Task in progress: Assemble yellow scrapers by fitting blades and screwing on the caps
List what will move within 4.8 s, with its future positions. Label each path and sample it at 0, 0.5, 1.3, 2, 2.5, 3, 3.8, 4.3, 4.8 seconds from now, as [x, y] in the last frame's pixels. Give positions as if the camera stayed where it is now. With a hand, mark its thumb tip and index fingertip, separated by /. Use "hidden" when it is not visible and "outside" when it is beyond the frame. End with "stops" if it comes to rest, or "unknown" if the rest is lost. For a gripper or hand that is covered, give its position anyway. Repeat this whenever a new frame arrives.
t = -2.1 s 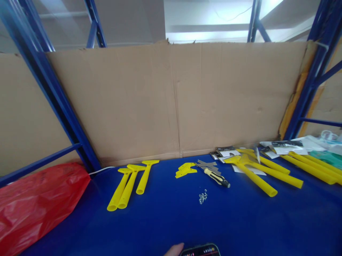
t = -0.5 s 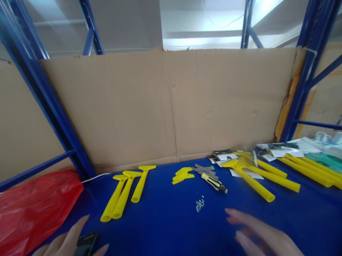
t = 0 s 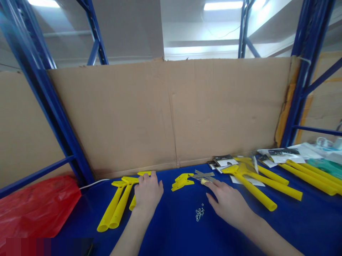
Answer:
yellow scraper handle: [137, 193] [142, 184] [173, 197] [181, 210] [183, 212] [189, 215] [190, 222] [186, 216] [195, 215]
metal scraper blade: hidden hidden [196, 167] [191, 174] [203, 170] [194, 175] [187, 185] [183, 182] [188, 180]
left hand: [158, 179]/[153, 176] [146, 180]/[145, 177] [174, 175]/[178, 178] [186, 184]/[186, 184] [188, 189]/[189, 188] [194, 193]/[196, 192] [187, 178]/[199, 197] [182, 179]/[183, 184] [182, 179]/[185, 181]
right hand: [209, 192]/[204, 184] [209, 171]/[203, 169] [201, 169]/[200, 172] [199, 173]/[197, 173] [202, 165]/[205, 165] [192, 171]/[191, 179] [185, 181]/[189, 192] [185, 181]/[187, 189] [190, 179]/[187, 183]

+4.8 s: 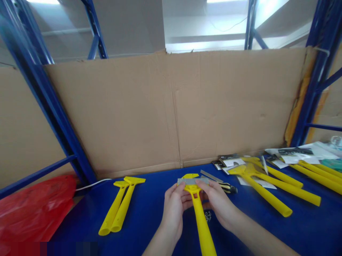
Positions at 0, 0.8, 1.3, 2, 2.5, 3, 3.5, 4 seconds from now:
yellow scraper handle: [200, 216] [210, 209] [212, 209] [209, 217] [209, 220] [215, 215] [216, 217] [213, 215]
metal scraper blade: [193, 181] [200, 173] [201, 173] [199, 182] [200, 182] hidden hidden hidden
yellow scraper cap: hidden hidden [178, 174] [189, 189] [191, 185] [194, 190] [192, 186] [195, 185]
left hand: [187, 180]/[190, 182] [178, 173]/[181, 176] [176, 179]/[175, 182] [188, 180]/[191, 183] [195, 185]/[196, 179] [200, 187]/[203, 182] [202, 191]/[202, 178] [199, 187]/[205, 178]
right hand: [195, 180]/[193, 184] [203, 175]/[203, 176] [204, 175]/[205, 175] [195, 184]/[194, 185] [193, 187]/[190, 186] [197, 173]/[187, 185] [199, 172]/[194, 181] [199, 173]/[196, 181]

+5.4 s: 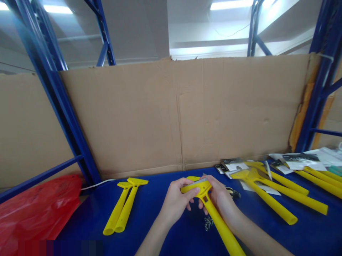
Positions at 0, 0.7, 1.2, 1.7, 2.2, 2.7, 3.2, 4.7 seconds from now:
yellow scraper handle: [215, 215] [219, 216] [221, 215] [217, 216] [216, 219] [215, 219] [218, 216] [211, 221]
yellow scraper cap: [194, 188] [187, 182] [173, 207] [175, 209] [175, 209] [175, 209] [175, 209] [197, 187]
left hand: [200, 187]/[196, 185] [186, 178]/[182, 179] [170, 197]/[170, 199] [194, 181]/[189, 183] [194, 184]/[190, 185] [191, 184]/[189, 189] [182, 191]/[181, 189] [198, 186]/[198, 188]
right hand: [205, 175]/[200, 178] [205, 175]/[203, 176] [208, 172]/[204, 176] [201, 177]/[199, 181] [197, 186]/[195, 189] [196, 184]/[195, 189] [199, 183]/[197, 185] [200, 188]/[193, 199]

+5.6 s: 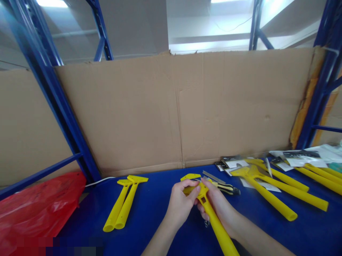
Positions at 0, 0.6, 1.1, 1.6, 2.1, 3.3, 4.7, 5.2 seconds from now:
metal scraper blade: hidden [196, 181] [194, 182] [196, 179] [193, 180] [198, 176] stops
yellow scraper cap: [194, 188] [198, 185] [196, 185] [196, 184] [197, 184] [200, 182] [200, 179] [201, 179]
left hand: [203, 186]/[202, 187] [200, 185]/[197, 180] [202, 189]/[195, 181] [189, 179]/[189, 176] [189, 185]/[189, 179] [191, 179]/[192, 175] [189, 180]/[191, 172] [195, 180]/[192, 173]
right hand: [200, 177]/[194, 192] [197, 177]/[195, 187] [195, 183]/[197, 193] [197, 186]/[200, 190] [196, 183]/[198, 191] [198, 181]/[200, 190] [197, 179]/[200, 187] [196, 179]/[200, 193]

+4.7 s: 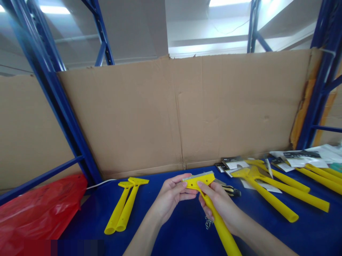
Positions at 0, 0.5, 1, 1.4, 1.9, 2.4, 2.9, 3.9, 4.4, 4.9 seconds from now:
yellow scraper handle: [216, 214] [216, 214] [217, 215] [218, 213] [221, 211] [219, 213] [217, 215] [229, 200] [175, 167] [174, 167]
metal scraper blade: [198, 176] [199, 175] [200, 175] [203, 173] [208, 169] [203, 174] [202, 176] [191, 182] [186, 184] [187, 183]
yellow scraper cap: [200, 181] [201, 180] [202, 181] [203, 179] [208, 174] [204, 179] [203, 182] hidden hidden hidden
left hand: [190, 182]/[191, 174] [195, 182]/[192, 174] [196, 181]/[192, 175] [192, 177]/[192, 176] [205, 217]/[208, 215] [202, 214]/[204, 215] [195, 182]/[192, 184] [191, 190]/[201, 183] [181, 187]/[183, 185] [182, 187]/[184, 185]
right hand: [198, 181]/[201, 189] [196, 181]/[201, 195] [196, 182]/[202, 198] [199, 178]/[206, 194] [203, 174]/[210, 188] [201, 177]/[207, 192] [196, 183]/[200, 190] [205, 176]/[203, 189] [219, 210]/[212, 211] [216, 219]/[212, 220]

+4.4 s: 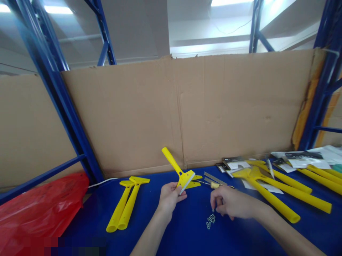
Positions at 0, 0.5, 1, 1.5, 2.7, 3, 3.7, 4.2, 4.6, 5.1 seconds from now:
yellow scraper handle: [176, 166] [175, 167] [176, 166] [177, 166] [181, 164] [183, 163] [185, 163] [182, 161] [178, 161] [177, 163]
metal scraper blade: [187, 183] [188, 183] [189, 184] [189, 185] [187, 193] hidden hidden hidden [197, 175] [198, 172]
small metal screw: hidden hidden hidden [214, 220] [186, 188] [187, 187] hidden hidden hidden hidden
left hand: [182, 186]/[184, 184] [183, 186]/[185, 185] [184, 187]/[185, 186] [184, 187]/[186, 186] [194, 187]/[190, 187] [195, 187]/[192, 188] [193, 188]/[192, 187] [195, 184]/[190, 182] stops
right hand: [220, 210]/[212, 211] [217, 219]/[212, 219] [217, 215]/[215, 217] [219, 223]/[214, 223] [189, 186]/[184, 191] [190, 186]/[186, 192] [190, 185]/[188, 190] [188, 182]/[190, 183] stops

